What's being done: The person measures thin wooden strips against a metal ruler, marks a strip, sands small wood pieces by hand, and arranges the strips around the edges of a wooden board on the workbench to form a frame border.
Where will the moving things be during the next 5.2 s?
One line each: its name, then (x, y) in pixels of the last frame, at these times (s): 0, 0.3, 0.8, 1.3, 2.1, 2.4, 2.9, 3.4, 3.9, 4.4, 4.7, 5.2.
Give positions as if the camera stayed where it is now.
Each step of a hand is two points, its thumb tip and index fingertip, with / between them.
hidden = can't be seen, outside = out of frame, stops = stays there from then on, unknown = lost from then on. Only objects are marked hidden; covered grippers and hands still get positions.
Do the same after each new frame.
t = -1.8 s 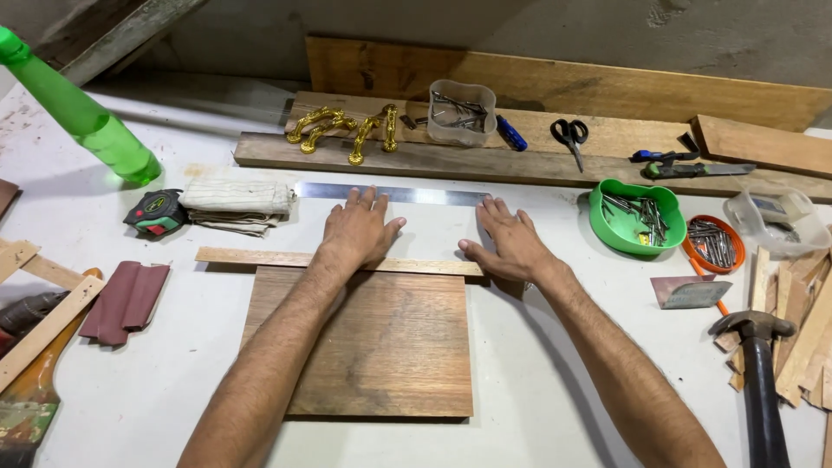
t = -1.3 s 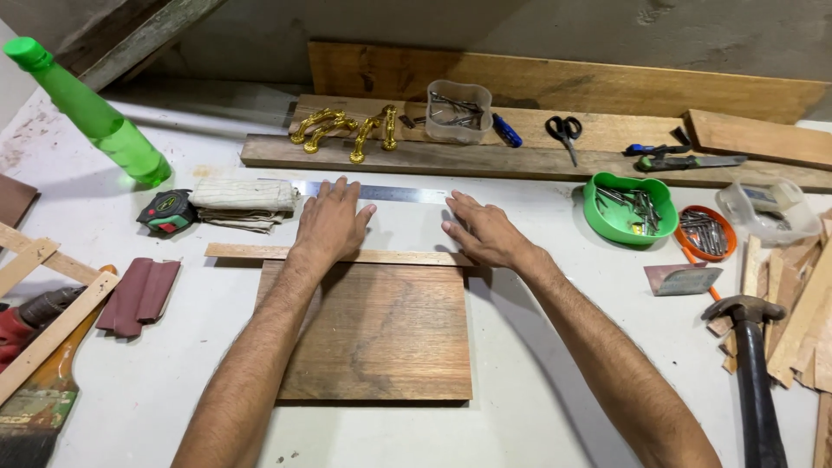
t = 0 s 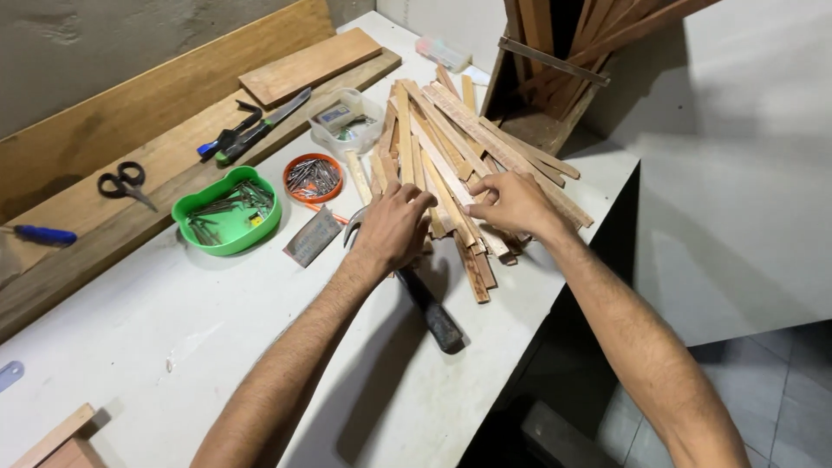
thin pale wooden strip: (450, 182) (449, 174) (460, 181) (386, 181) outside outside outside (67, 419) (209, 355) (209, 354) (182, 364) (182, 364)
left hand: (426, 221)/(429, 201) (442, 226)/(456, 195) (448, 222)/(453, 189) (397, 217)/(401, 179) outside outside outside outside (177, 343)/(159, 332) (184, 338)/(162, 330) (123, 375)/(92, 366) outside
right hand: (468, 211)/(475, 193) (476, 228)/(481, 199) (498, 248)/(506, 231) (449, 284)/(454, 258) outside outside outside (58, 425)/(63, 444) (203, 363)/(204, 357) (195, 355)/(193, 341) (133, 382)/(137, 369) outside/(57, 451)

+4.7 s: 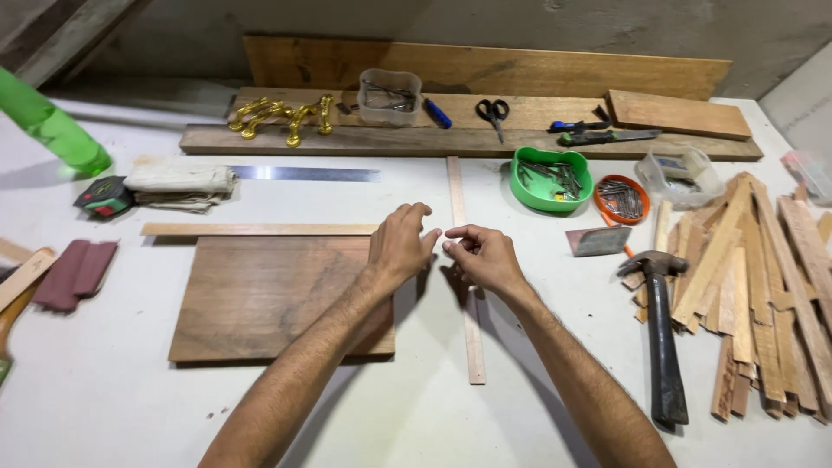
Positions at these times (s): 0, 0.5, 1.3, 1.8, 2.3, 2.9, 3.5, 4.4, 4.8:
thin pale wooden strip: (464, 263) (464, 263) (464, 263) (453, 262) (437, 264) (431, 269) stops
folded piece of sandpaper: (599, 241) (599, 241) (599, 241) (599, 241) (599, 241) (599, 241) (581, 240) (415, 144) (357, 134)
left hand: (437, 233)/(424, 212) (302, 266)/(276, 227) (355, 251)/(335, 206) (449, 292)/(447, 246) (430, 289)/(430, 246) (502, 267)/(494, 241) (570, 244)/(563, 224) (428, 148)/(412, 135) (342, 134)/(339, 132)
right hand: (448, 244)/(447, 237) (357, 273)/(369, 246) (390, 258)/(394, 249) (453, 290)/(460, 267) (436, 290)/(444, 267) (546, 271)/(555, 247) (626, 238)/(634, 218) (471, 149)/(466, 148) (431, 136)/(413, 124)

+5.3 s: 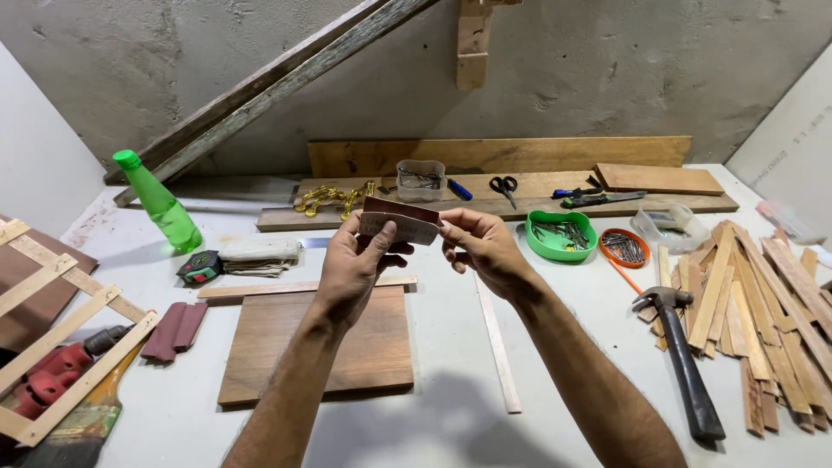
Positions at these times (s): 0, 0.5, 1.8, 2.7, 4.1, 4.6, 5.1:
folded piece of sandpaper: (400, 221) (391, 249) (485, 302) (470, 282) (466, 284) (479, 321) (480, 290)
left hand: (391, 225)/(395, 220) (384, 247)/(388, 251) (473, 315)/(488, 304) (457, 289)/(465, 277) (453, 295)/(460, 284) (459, 323)/(465, 315) (473, 300)/(474, 282)
right hand: (444, 226)/(432, 225) (417, 248)/(424, 258) (496, 306)/(487, 295) (495, 287)/(471, 273) (493, 286)/(469, 277) (500, 335)/(489, 319) (506, 316)/(502, 307)

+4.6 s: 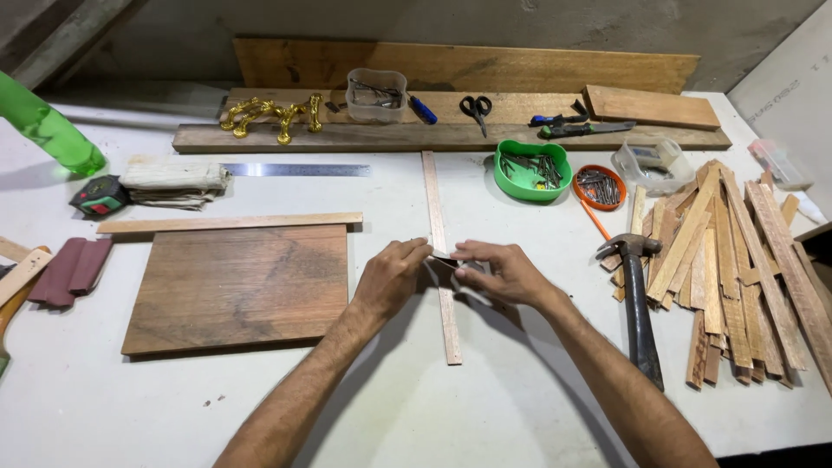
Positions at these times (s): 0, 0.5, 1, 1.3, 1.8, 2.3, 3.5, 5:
folded piece of sandpaper: (442, 259) (442, 229) (445, 237) (448, 235) (441, 228) (457, 237) (431, 257) (439, 270)
left hand: (419, 261)/(426, 253) (431, 243)/(433, 221) (420, 243)/(410, 215) (428, 264)/(412, 215) (425, 259)/(416, 214) (436, 237)/(441, 212) (437, 264)/(426, 241) (423, 285)/(435, 257)
right hand: (462, 275)/(453, 258) (469, 259)/(465, 248) (480, 220)/(473, 218) (477, 207)/(474, 202) (472, 214)/(461, 201) (487, 215)/(480, 191) (462, 267)/(440, 256) (464, 280)/(442, 264)

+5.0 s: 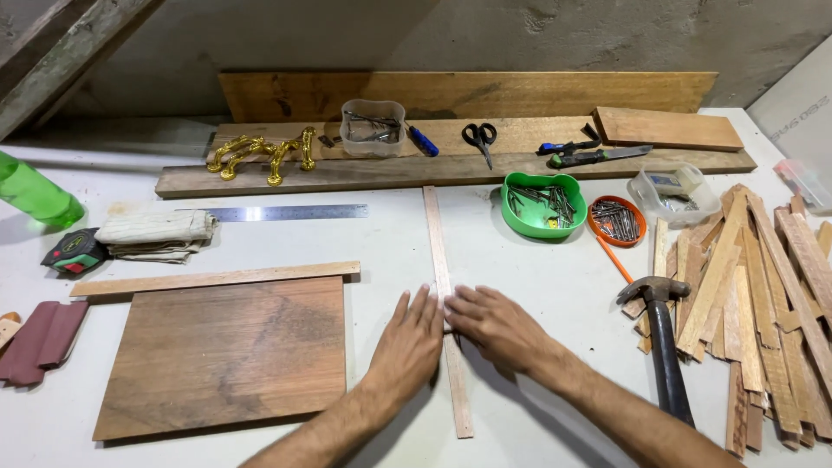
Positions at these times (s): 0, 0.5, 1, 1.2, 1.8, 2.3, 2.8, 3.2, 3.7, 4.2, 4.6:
folded piece of sandpaper: (443, 319) (438, 315) (433, 247) (437, 274) (434, 276) (433, 245) (439, 314) (430, 255) (451, 277) (556, 307) (589, 283)
left hand: (425, 335)/(438, 303) (414, 334)/(428, 302) (415, 261)/(423, 242) (410, 296)/(428, 269) (412, 302)/(422, 267) (419, 275)/(422, 242) (420, 363)/(432, 315) (417, 290)/(422, 253) (445, 294)/(435, 289) (561, 329)/(547, 323) (597, 293)/(570, 277)
right hand: (470, 329)/(446, 312) (475, 319)/(441, 302) (461, 259)/(433, 247) (467, 285)/(438, 273) (471, 280)/(437, 267) (453, 257)/(434, 247) (476, 333)/(446, 312) (453, 263)/(432, 254) (475, 294)/(449, 284) (610, 312)/(592, 289) (640, 283)/(642, 260)

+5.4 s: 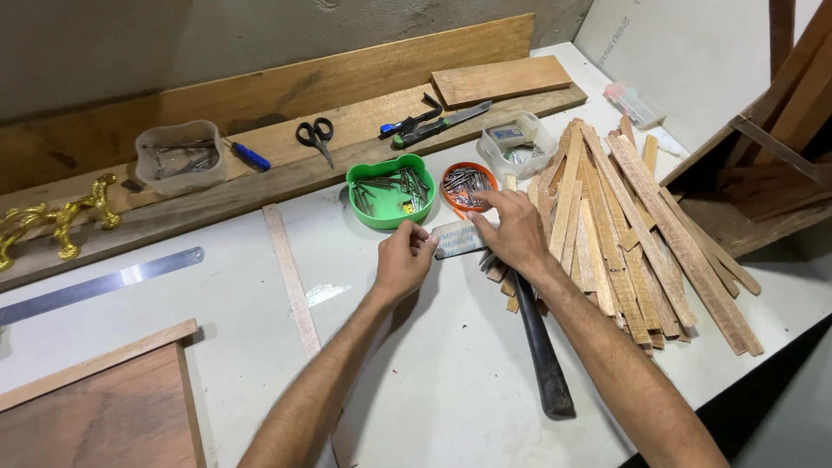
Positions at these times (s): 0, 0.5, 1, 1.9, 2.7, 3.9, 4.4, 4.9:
thin pale wooden strip: (306, 328) (306, 328) (320, 335) (132, 352) (88, 429) (351, 327) (62, 424) (67, 467)
folded piece of sandpaper: (458, 238) (474, 222) stops
left hand: (436, 237)/(421, 236) (326, 283)/(314, 278) (253, 349)/(241, 338) (60, 389)/(90, 356) outside (280, 321)/(277, 329) outside outside
right hand: (472, 216)/(474, 194) (374, 267)/(371, 240) (309, 370)/(341, 353) (188, 391)/(182, 396) (171, 424)/(181, 423) (418, 376)/(417, 347) (156, 445)/(157, 415) (126, 435)/(161, 408)

